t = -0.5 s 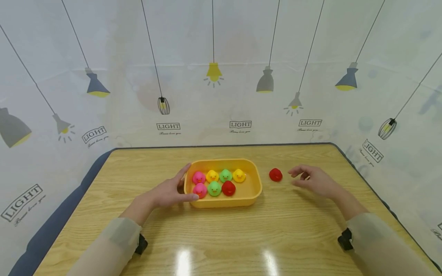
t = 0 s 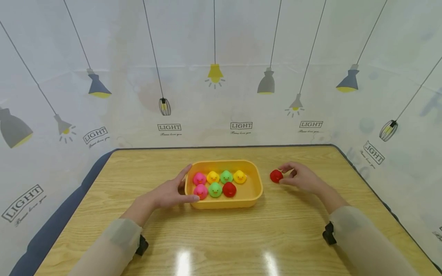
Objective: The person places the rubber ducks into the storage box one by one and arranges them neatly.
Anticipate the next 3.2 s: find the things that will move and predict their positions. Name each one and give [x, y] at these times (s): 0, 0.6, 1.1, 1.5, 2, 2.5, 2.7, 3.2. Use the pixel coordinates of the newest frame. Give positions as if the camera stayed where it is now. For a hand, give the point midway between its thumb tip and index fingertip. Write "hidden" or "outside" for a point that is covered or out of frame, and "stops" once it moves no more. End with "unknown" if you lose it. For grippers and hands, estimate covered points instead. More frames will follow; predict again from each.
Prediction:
red rubber duck: [276, 176] [276, 176] [271, 171] [259, 174] [247, 180] [244, 189] stops
right hand: [276, 173] [274, 173] [271, 170] [260, 173] [248, 179] [243, 185] stops

